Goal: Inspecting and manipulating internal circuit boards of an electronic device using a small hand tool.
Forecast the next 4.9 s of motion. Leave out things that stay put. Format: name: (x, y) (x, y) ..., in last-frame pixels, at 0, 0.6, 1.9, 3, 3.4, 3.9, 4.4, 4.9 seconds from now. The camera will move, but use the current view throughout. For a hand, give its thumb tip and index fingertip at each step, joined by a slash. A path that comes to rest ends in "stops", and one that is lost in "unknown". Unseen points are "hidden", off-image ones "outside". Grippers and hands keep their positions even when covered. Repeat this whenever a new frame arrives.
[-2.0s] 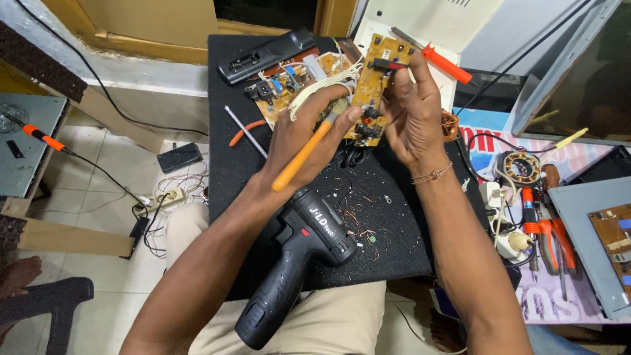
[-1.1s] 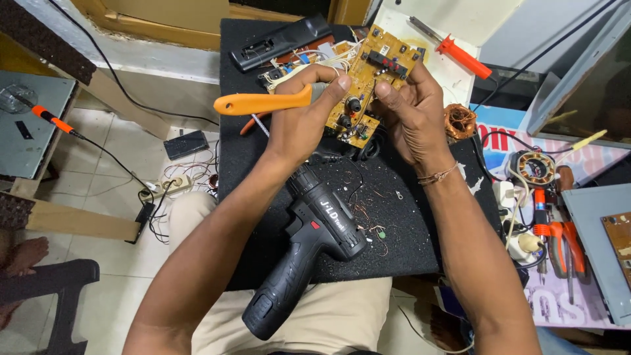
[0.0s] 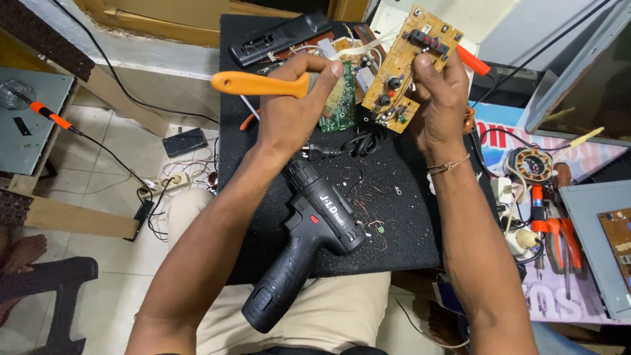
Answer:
yellow circuit board: (410, 69) (397, 74) (370, 90) (371, 86) (388, 81) (385, 85) (371, 98) (362, 102)
orange-handled paintbrush: (280, 86) (311, 111) (335, 137) (352, 138) (316, 106) (323, 110) (318, 101) (294, 107)
left hand: (339, 67)/(334, 79) (356, 83)/(357, 63) (348, 83)/(355, 80) (359, 83)/(363, 69) (331, 69)/(326, 64) (333, 68)/(340, 55) (337, 75)/(342, 80) (346, 75)/(337, 76)
right hand: (419, 59)/(422, 42) (401, 66)/(402, 55) (369, 90)/(363, 75) (367, 92)/(363, 72) (397, 70)/(388, 57) (393, 65)/(393, 31) (385, 82)/(373, 82) (365, 88)/(358, 85)

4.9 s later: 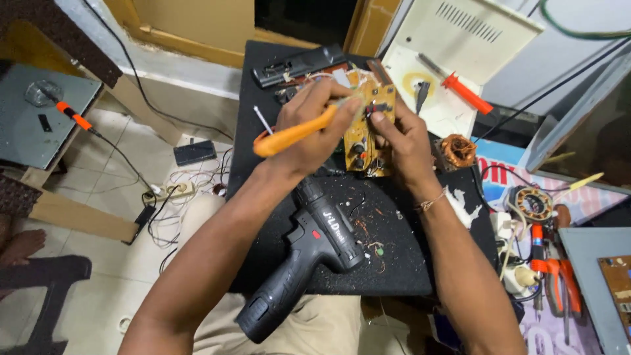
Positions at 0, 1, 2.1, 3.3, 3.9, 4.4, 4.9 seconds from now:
yellow circuit board: (371, 128) (370, 131) (368, 124) (366, 126) (384, 115) (370, 124) (368, 126)
orange-handled paintbrush: (308, 126) (323, 115) (318, 119) (326, 121) (303, 116) (329, 129) (332, 128)
left hand: (358, 102)/(350, 103) (345, 109)/(335, 109) (348, 107)/(339, 113) (344, 107)/(340, 116) (340, 91)/(328, 99) (355, 110)/(350, 113) (355, 115)/(351, 117)
right hand: (374, 115)/(367, 112) (370, 112)/(370, 130) (372, 100)/(368, 119) (368, 108)/(362, 104) (392, 99)/(390, 109) (373, 105)/(370, 112) (371, 108)/(367, 112)

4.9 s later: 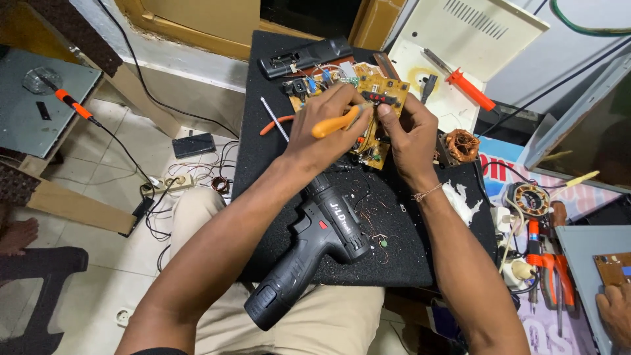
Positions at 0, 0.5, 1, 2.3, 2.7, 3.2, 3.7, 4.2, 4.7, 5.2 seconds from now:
yellow circuit board: (378, 119) (392, 107) (411, 101) (419, 93) (413, 98) (412, 100) (405, 97) (402, 96) (398, 96) (413, 98)
orange-handled paintbrush: (342, 120) (306, 106) (328, 134) (342, 124) (364, 129) (381, 150) (387, 147) (383, 168) (397, 155) (349, 91)
left hand: (366, 108)/(362, 110) (352, 77)/(346, 79) (383, 102)/(379, 94) (363, 114)/(365, 113) (393, 117)/(381, 110) (379, 112)/(369, 115) (376, 114)/(367, 124) (366, 113)/(367, 116) (351, 132)/(374, 122) (368, 88)/(369, 111)
right hand: (382, 101)/(377, 105) (406, 88)/(402, 82) (424, 82)/(422, 62) (432, 87)/(429, 73) (417, 94)/(425, 68) (405, 98)/(410, 75) (405, 98)/(400, 84) (401, 100)/(401, 77) (403, 103)/(403, 86) (421, 98)/(415, 80)

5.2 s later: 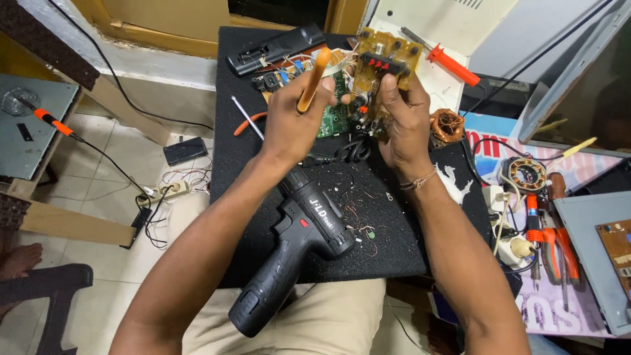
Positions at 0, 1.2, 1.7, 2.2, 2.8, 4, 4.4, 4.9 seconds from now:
yellow circuit board: (382, 83) (378, 75) (364, 74) (344, 80) (358, 72) (370, 73) (364, 75) (374, 71)
orange-handled paintbrush: (312, 84) (367, 135) (360, 123) (332, 100) (329, 92) (328, 94) (346, 106) (250, 89)
left hand: (330, 78)/(336, 102) (326, 133)/(347, 110) (325, 125)/(337, 108) (335, 107)/(342, 92) (343, 94)/(336, 112) (338, 93)/(340, 103) (341, 103)/(338, 107) (304, 71)/(322, 90)
right hand: (389, 83)/(381, 64) (384, 81)/(379, 62) (358, 101)/(363, 58) (334, 113)/(352, 52) (356, 107)/(354, 59) (405, 95)/(376, 82) (395, 95)/(372, 78) (401, 76)/(372, 60)

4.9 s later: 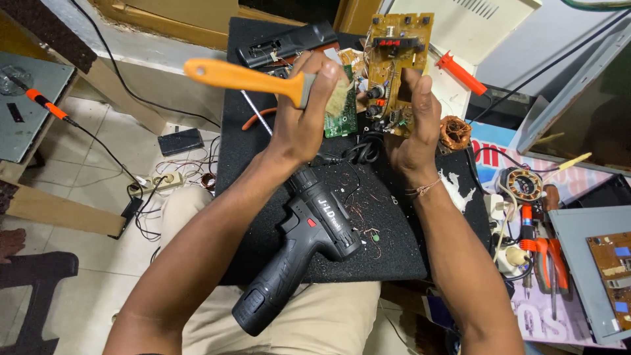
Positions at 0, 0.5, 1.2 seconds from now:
yellow circuit board: (394, 74) (404, 69) (407, 71)
orange-handled paintbrush: (270, 84) (341, 55) (308, 59)
left hand: (329, 70)/(342, 90) (345, 95)/(330, 85) (352, 88)/(349, 84)
right hand: (424, 82)/(391, 63) (434, 72)/(391, 63) (432, 68)/(402, 51)

